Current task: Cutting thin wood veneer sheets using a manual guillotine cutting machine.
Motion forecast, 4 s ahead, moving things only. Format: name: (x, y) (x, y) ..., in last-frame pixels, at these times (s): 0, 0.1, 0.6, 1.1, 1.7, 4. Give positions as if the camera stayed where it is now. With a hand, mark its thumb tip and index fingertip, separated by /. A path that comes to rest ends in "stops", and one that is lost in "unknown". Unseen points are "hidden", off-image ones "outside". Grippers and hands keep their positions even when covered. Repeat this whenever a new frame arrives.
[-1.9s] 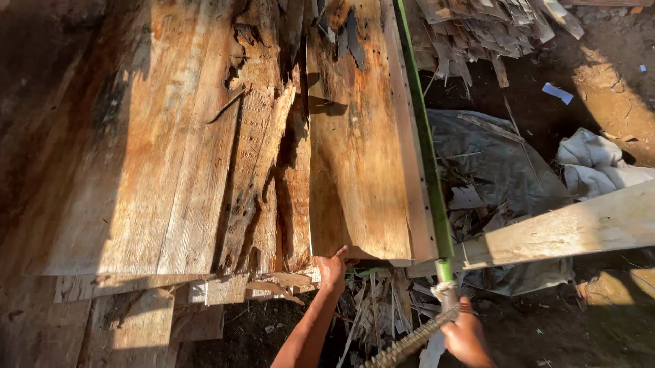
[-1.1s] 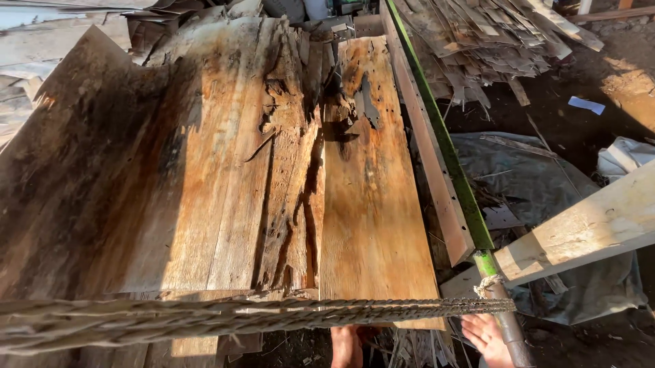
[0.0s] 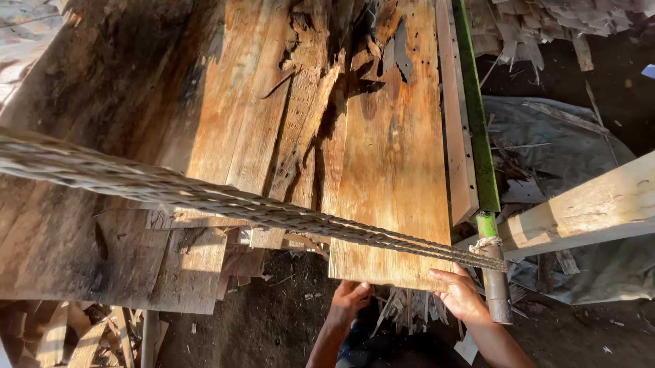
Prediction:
wood veneer sheet: (393, 138) (397, 132) (387, 190) (381, 203) (386, 162) (364, 161)
left hand: (364, 283)/(361, 277) (378, 327)/(371, 305) outside outside (359, 337)/(356, 326) (291, 302)/(289, 296)
right hand: (435, 270)/(435, 255) (431, 270)/(430, 260) (430, 273)/(431, 259) (414, 259)/(418, 243) (426, 262)/(425, 260) (406, 262)/(420, 252)

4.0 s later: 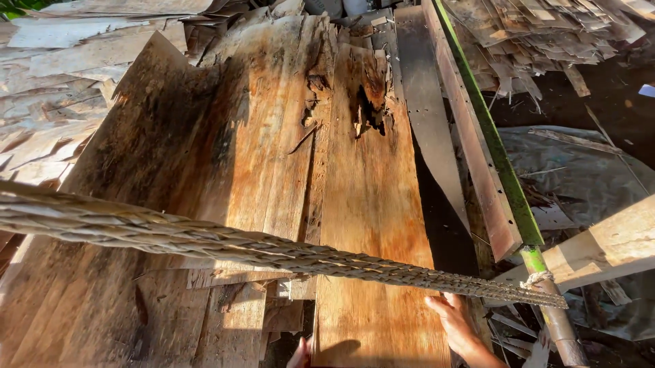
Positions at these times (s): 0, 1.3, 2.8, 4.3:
wood veneer sheet: (370, 199) (406, 195) (407, 158) (403, 155)
green guillotine blade lever: (483, 153) (483, 153) (470, 145) (473, 142)
left hand: (313, 354)/(310, 346) (373, 327)/(372, 308) (370, 252)/(369, 249) (372, 240)/(368, 218)
right hand: (426, 299)/(440, 287) (464, 314)/(469, 300) (517, 309)/(519, 288) (528, 315)/(527, 294)

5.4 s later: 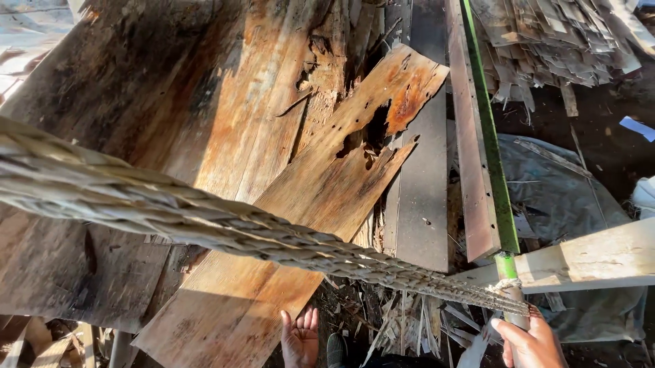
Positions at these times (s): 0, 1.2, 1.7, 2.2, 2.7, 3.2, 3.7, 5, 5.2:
wood veneer sheet: (307, 204) (202, 207) (242, 231) (229, 217) (250, 239) (241, 213) (311, 205) (314, 170) (350, 177)
green guillotine blade lever: (481, 148) (486, 154) (490, 161) (486, 172) (486, 161) (491, 171) (482, 169) (477, 173) (482, 170)
left hand: (288, 312)/(303, 308) (132, 347)/(141, 316) (172, 304)/(177, 294) (161, 277)/(166, 269) (194, 271)/(197, 267) (189, 261)/(184, 251) (271, 237)/(274, 234) (308, 199)/(316, 206) (322, 189)/(324, 197)
right hand: (496, 317)/(503, 309) (496, 321)/(502, 309) (500, 317)/(504, 313) (500, 313)/(504, 306) (503, 306)/(507, 303) (500, 314)/(505, 307) (490, 319)/(497, 308) (486, 316)/(497, 299) (481, 320)/(494, 303)

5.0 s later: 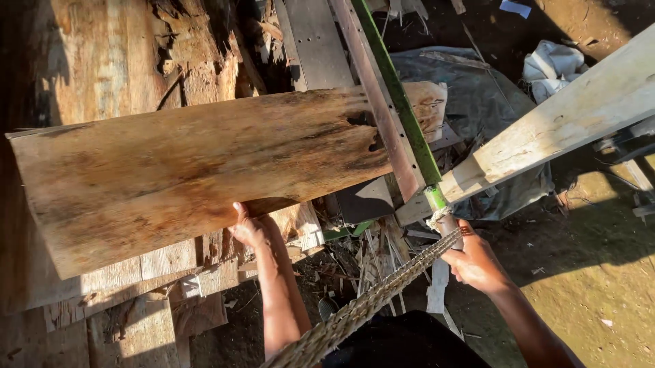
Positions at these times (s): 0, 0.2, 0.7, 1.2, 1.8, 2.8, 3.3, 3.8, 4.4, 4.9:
wood veneer sheet: (220, 164) (265, 155) (257, 142) (258, 152) (251, 137) (231, 179) (211, 237) outside hidden hidden
green guillotine blade lever: (391, 107) (395, 101) (386, 99) (398, 76) (392, 74) (382, 72) (392, 86) (402, 101) (420, 106) (459, 106)
left hand: (226, 199)/(240, 201) (238, 180)/(246, 187) (257, 171)/(256, 186) (248, 178)/(259, 190) (245, 180)/(255, 175) (248, 197)/(247, 194) (271, 271)/(262, 263) outside (373, 272)/(369, 256) (507, 256)/(504, 244)
right hand: (439, 247)/(444, 226) (436, 250)/(443, 228) (435, 250)/(440, 231) (462, 231)/(466, 207) (449, 231)/(458, 212) (440, 226)/(452, 234) unknown

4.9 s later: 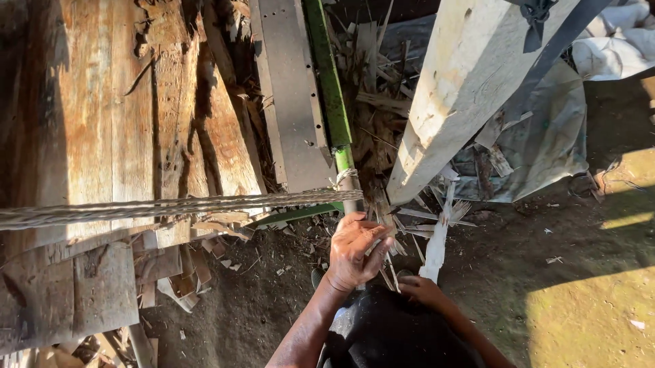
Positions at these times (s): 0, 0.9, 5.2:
green guillotine blade lever: (330, 87) (317, 97) hidden
left hand: (390, 238)/(387, 227) (348, 225)/(355, 213) unknown
right hand: (400, 286)/(399, 280) (426, 292)/(427, 296) (423, 159)/(416, 151)

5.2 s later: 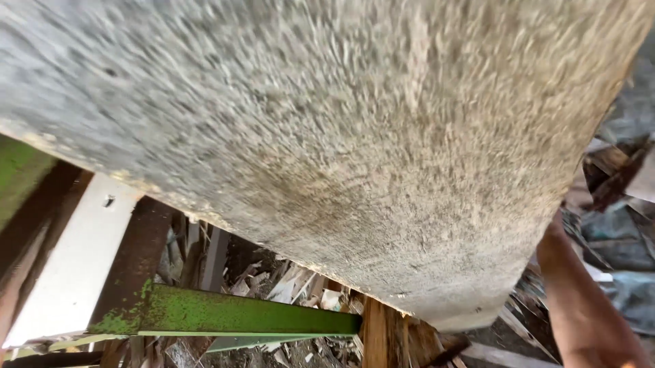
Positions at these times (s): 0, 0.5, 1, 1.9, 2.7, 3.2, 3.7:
green guillotine blade lever: hidden hidden (328, 220) hidden hidden hidden outside
ragged veneer offcut with holes: hidden (654, 232) outside outside (492, 363) outside hidden
right hand: (524, 174)/(507, 164) (638, 283)/outside outside (450, 309)/(451, 295) (408, 321)/(413, 309) (429, 326)/(428, 325) outside

